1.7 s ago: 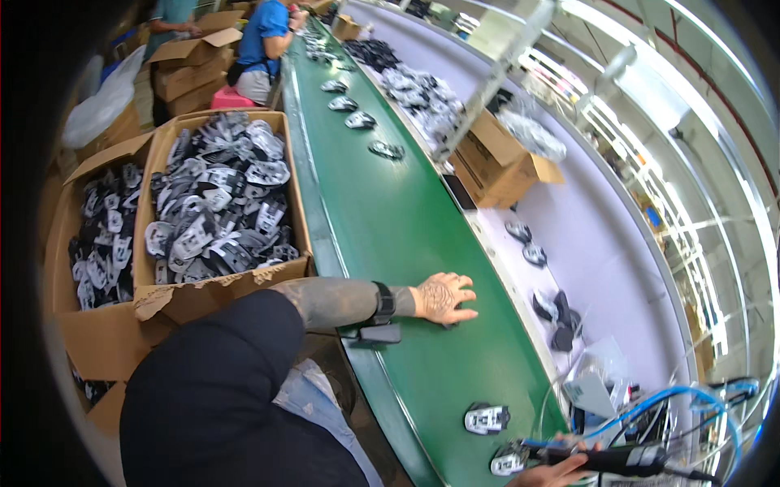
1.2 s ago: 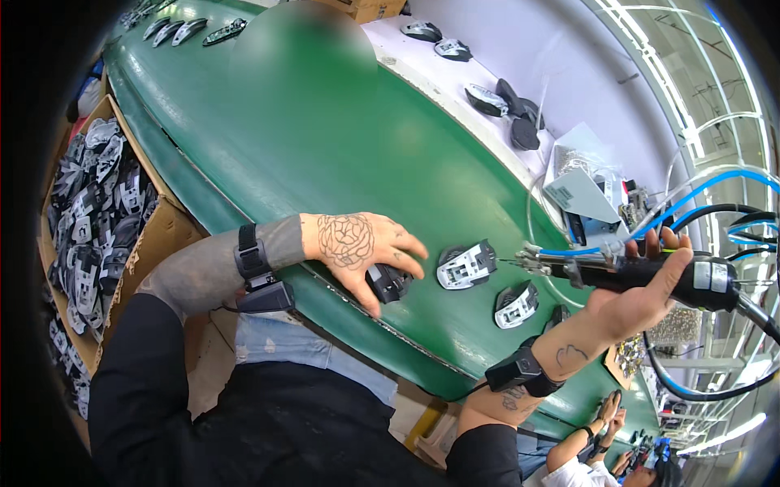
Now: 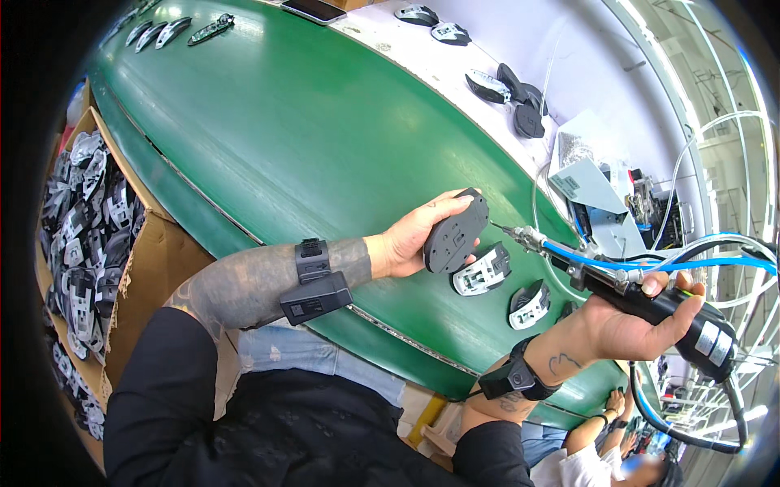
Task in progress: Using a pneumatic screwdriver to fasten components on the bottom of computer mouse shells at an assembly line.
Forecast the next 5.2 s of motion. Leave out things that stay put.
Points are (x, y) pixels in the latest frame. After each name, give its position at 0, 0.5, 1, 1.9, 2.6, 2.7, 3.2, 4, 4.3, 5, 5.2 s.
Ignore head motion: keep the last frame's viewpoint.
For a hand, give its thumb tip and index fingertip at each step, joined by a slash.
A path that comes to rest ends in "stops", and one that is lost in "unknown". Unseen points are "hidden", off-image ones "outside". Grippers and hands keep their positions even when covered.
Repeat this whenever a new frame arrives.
black and silver computer mouse: (456, 231) (456, 233) (448, 225) (458, 246) (430, 192) (431, 191) (434, 196) (425, 190) (434, 205) (437, 209) (443, 216)
black pneumatic screwdriver with blue hose: (634, 297) (631, 295) (631, 298) (630, 305) (616, 318) (616, 319) (606, 306) (607, 318) (605, 317) (589, 309) (603, 318)
left hand: (467, 198)/(480, 198) (467, 201)/(483, 199) (464, 195)/(473, 196) (470, 212)/(486, 217) (443, 164)/(450, 158) (442, 162)/(452, 156) (448, 167)/(465, 160) (439, 162)/(450, 158) (447, 176)/(463, 172) (454, 183)/(471, 180) (466, 196)/(478, 185)
right hand: (701, 306)/(698, 279) (703, 305)/(698, 279) (709, 319)/(704, 289) (705, 329)/(702, 293) (706, 367)/(712, 319) (706, 365)/(711, 315) (701, 347)/(704, 293) (703, 361)/(713, 309) (698, 372)/(713, 315) (687, 365)/(701, 313) (695, 361)/(703, 308)

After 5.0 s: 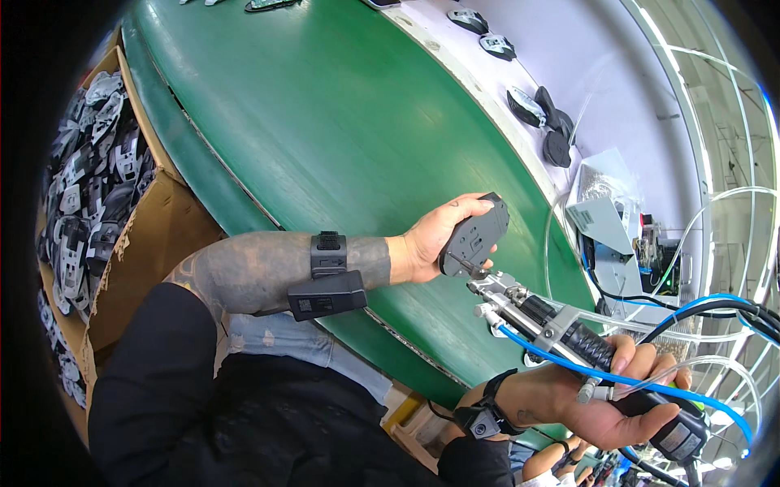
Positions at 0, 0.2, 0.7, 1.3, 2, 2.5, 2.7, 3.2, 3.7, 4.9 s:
black and silver computer mouse: (474, 235) (479, 244) (473, 245) (549, 340) stops
black pneumatic screwdriver with blue hose: (595, 356) (606, 366) (634, 368) (641, 366) (647, 362) (648, 363) (651, 365) (643, 362) hidden hidden
left hand: (486, 206)/(500, 204) (494, 221)/(505, 210) (483, 201)/(475, 183) (471, 304)/(491, 290) (465, 289)/(477, 286) (472, 295)/(482, 289) (469, 298)/(480, 292) (470, 299)/(481, 293) (494, 290)/(491, 283) (475, 321)/(478, 311)
right hand: (668, 419)/(689, 377) (676, 416)/(691, 372) (676, 374)/(687, 339) (664, 356)/(675, 326) (666, 352)/(678, 322) (667, 354)/(675, 319) (664, 359)/(675, 325) (658, 353)/(671, 323) (678, 350)/(683, 327) (669, 372)/(679, 324)

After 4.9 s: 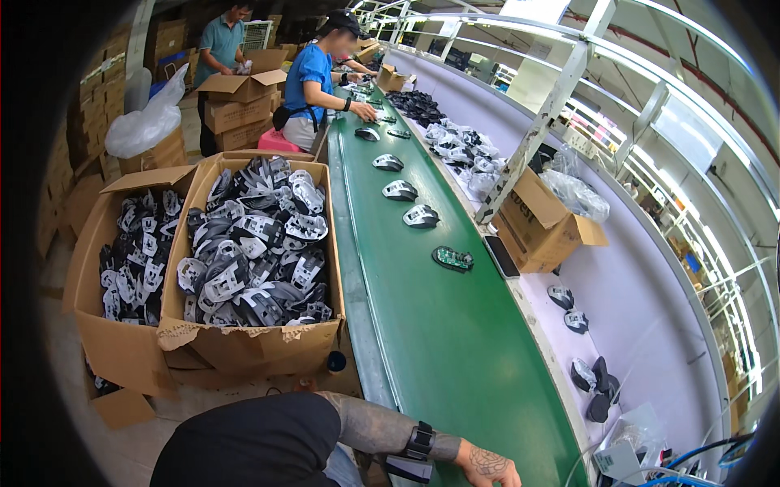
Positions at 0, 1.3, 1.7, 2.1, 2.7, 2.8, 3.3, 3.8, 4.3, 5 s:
left hand: outside outside outside outside outside outside outside outside/(512, 484) (493, 484)/(507, 473) (490, 480)/(495, 473)
right hand: outside outside outside outside outside outside outside outside (628, 468)/(635, 471) (618, 469)/(635, 463)

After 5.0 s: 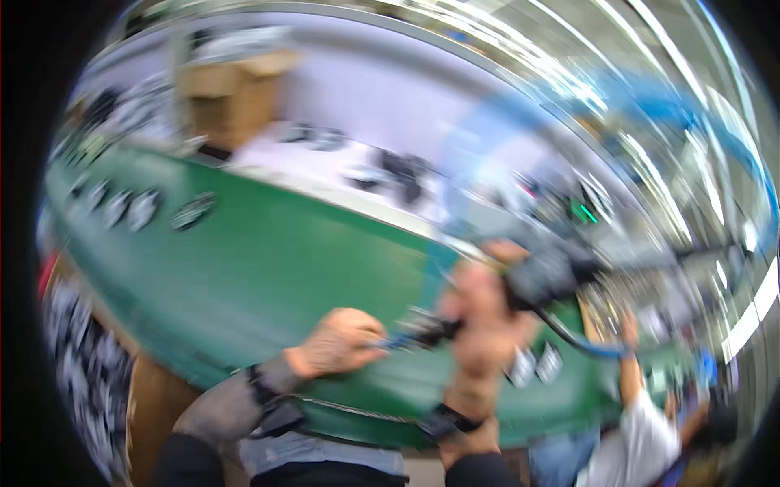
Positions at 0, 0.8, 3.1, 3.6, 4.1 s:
black pneumatic screwdriver with blue hose: (500, 298) hidden (519, 283) (519, 280) (510, 285)
left hand: (381, 353)/(377, 343) (405, 355)/(405, 349) (386, 331)/(379, 331) (382, 327)/(374, 332) (381, 334)/(385, 324)
right hand: (478, 269)/(496, 246) (510, 264)/(510, 265) (515, 259)/(516, 259) (512, 258)/(516, 247) (505, 260)/(513, 248)

